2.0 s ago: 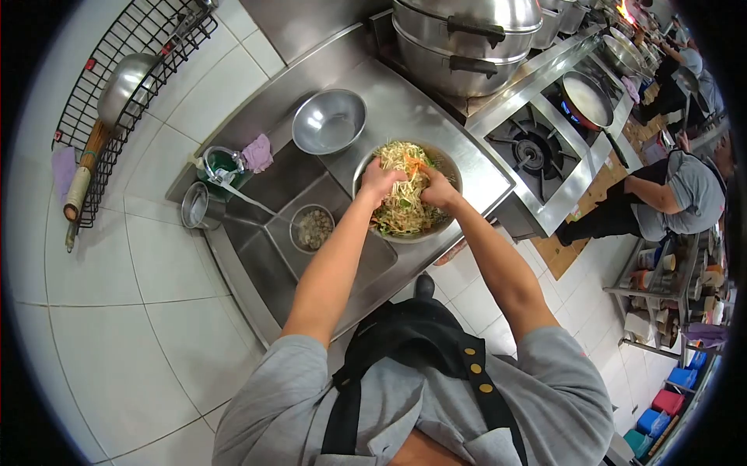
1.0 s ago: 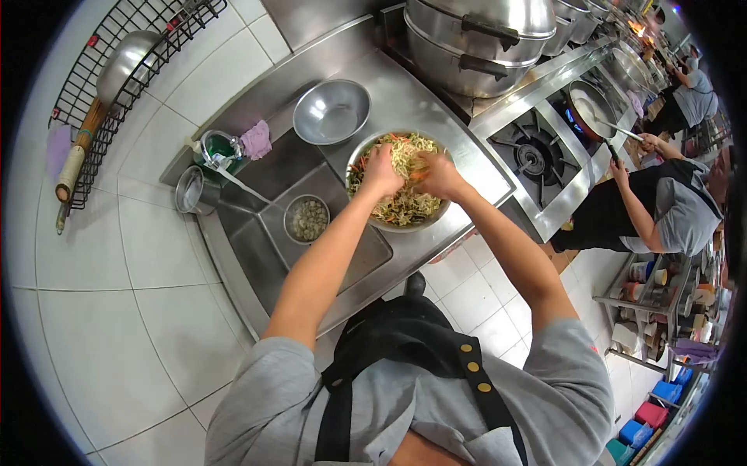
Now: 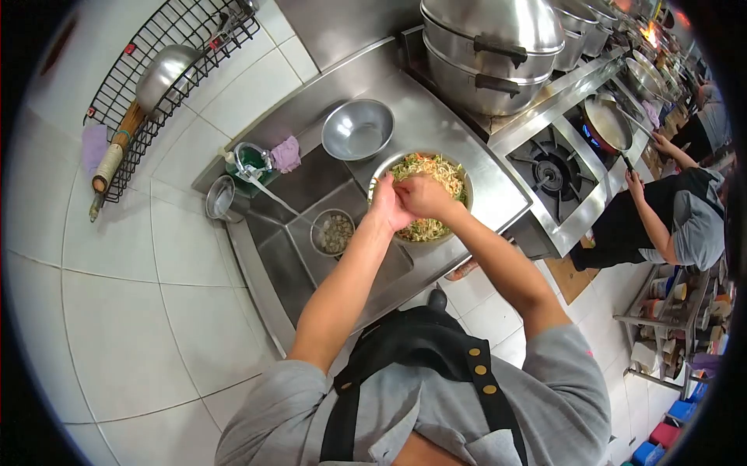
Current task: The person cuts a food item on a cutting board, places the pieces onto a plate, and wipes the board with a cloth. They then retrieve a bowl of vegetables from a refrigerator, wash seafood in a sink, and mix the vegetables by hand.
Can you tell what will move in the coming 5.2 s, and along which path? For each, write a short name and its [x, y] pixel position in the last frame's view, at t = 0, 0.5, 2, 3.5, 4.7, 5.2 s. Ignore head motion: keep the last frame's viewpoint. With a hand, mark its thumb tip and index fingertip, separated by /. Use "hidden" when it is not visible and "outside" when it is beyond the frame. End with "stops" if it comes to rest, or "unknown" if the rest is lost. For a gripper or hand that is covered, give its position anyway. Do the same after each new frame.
left hand: [390, 169]/[418, 176] [391, 187]/[396, 186] [372, 193]/[367, 189] [407, 174]/[396, 175] [411, 184]/[413, 180] [373, 173]/[380, 175]
right hand: [412, 189]/[413, 179] [426, 179]/[423, 172] [400, 206]/[409, 190] [416, 187]/[421, 174] [430, 189]/[425, 178] [425, 210]/[413, 180]

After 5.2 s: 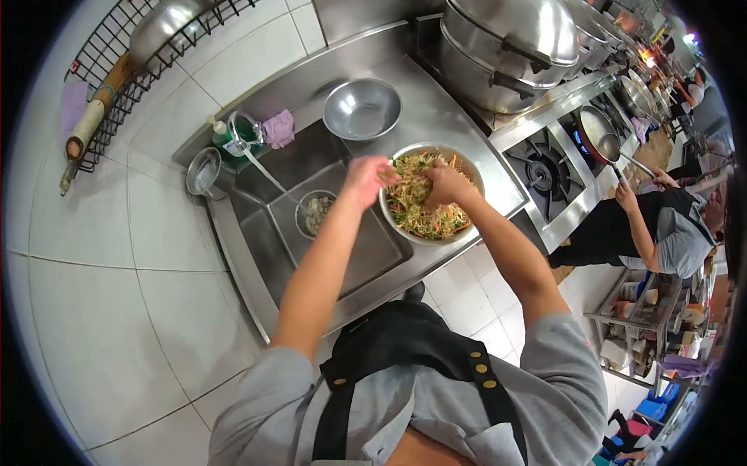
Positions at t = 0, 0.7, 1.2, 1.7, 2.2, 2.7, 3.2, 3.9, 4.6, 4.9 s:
steel mixing bowl: [362, 110] [353, 123] [371, 148] [342, 160] [333, 175] [342, 175] [369, 176] [337, 189] [346, 177] [366, 165]
handful of shredded vegetables: hidden [443, 178] [418, 137] [345, 175] [340, 189] [345, 191] [375, 185] [343, 196] [353, 184] [371, 172]
left hand: [383, 154]/[388, 156] [335, 141]/[332, 147] [346, 172]/[346, 179] [320, 189]/[320, 195] [311, 203]/[311, 209] [317, 204]/[319, 209] [338, 202]/[340, 207] [311, 221]/[312, 226] [317, 206]/[319, 211] [336, 192]/[336, 199]
right hand: [430, 197]/[419, 165] [447, 185]/[446, 160] [416, 148]/[409, 129] [434, 204]/[429, 174] [415, 187]/[410, 169] [435, 170]/[435, 157] [422, 162]/[419, 144] [440, 210]/[422, 173] [442, 183]/[444, 170] [372, 139]/[378, 132]

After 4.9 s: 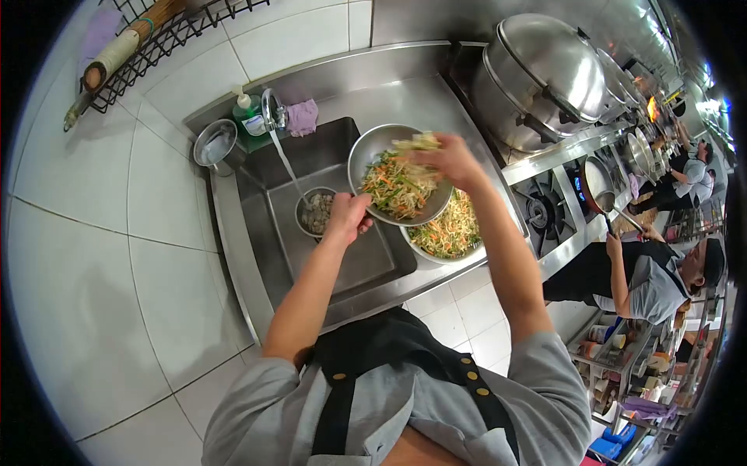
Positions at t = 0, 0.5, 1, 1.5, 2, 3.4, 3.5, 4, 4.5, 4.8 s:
steel mixing bowl: [399, 175] [393, 128] [391, 137] stops
small steel bowl of seafood: [316, 212] [316, 212] [316, 212] [308, 209] [319, 213] [289, 205] [289, 205] [297, 205] [305, 204] [307, 197]
handful of shredded vegetables: [399, 182] [388, 142] stops
left hand: [367, 195]/[366, 202] [369, 147]/[366, 153] [326, 162]/[325, 171] [300, 201]/[306, 194] [308, 207]/[309, 205] [291, 186]/[290, 183] [295, 180]/[294, 176] [294, 218]/[289, 221] [302, 220]/[300, 218] [298, 216]/[296, 215]
right hand: [420, 152]/[423, 146] [389, 140]/[386, 116] [390, 134]/[386, 127] [283, 195]/[286, 198] [305, 192]/[306, 195] [293, 189]/[291, 187] [294, 183]/[295, 183] [297, 185]/[299, 189] [296, 209]/[298, 202] [293, 198]/[293, 191]

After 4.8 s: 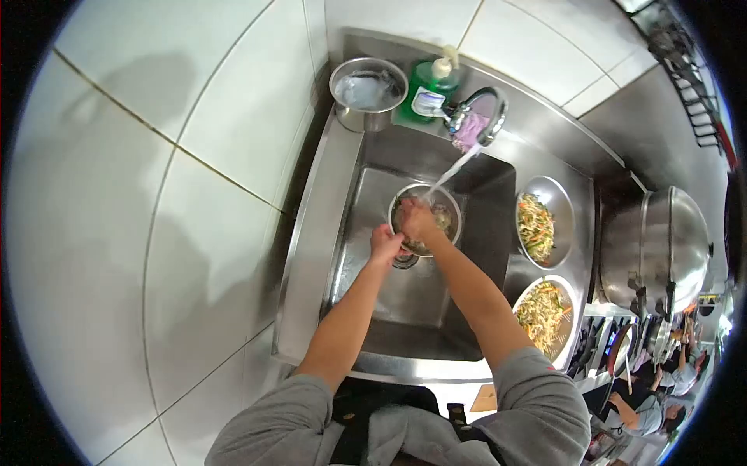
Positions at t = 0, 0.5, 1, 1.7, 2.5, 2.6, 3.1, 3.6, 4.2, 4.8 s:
small steel bowl of seafood: [425, 219] [466, 212] [475, 197] [459, 228] [445, 194] [450, 195] [446, 268] [431, 290] [428, 292] [488, 280]
left hand: [402, 231]/[399, 228] [426, 210]/[423, 203] [438, 170]/[440, 172] [444, 181]/[445, 176] [417, 201]/[415, 193] [418, 206]/[414, 200] [404, 277]/[405, 268] [388, 308]/[387, 296] [371, 305]/[378, 286] [446, 282]/[450, 279]
right hand: [407, 207]/[409, 197] [434, 205]/[441, 194] [446, 199]/[448, 194] [458, 215]/[462, 195] [434, 187]/[437, 167] [428, 197]/[436, 174] [411, 286]/[423, 253] [410, 300]/[421, 274] [407, 320]/[447, 269] [456, 292]/[516, 252]

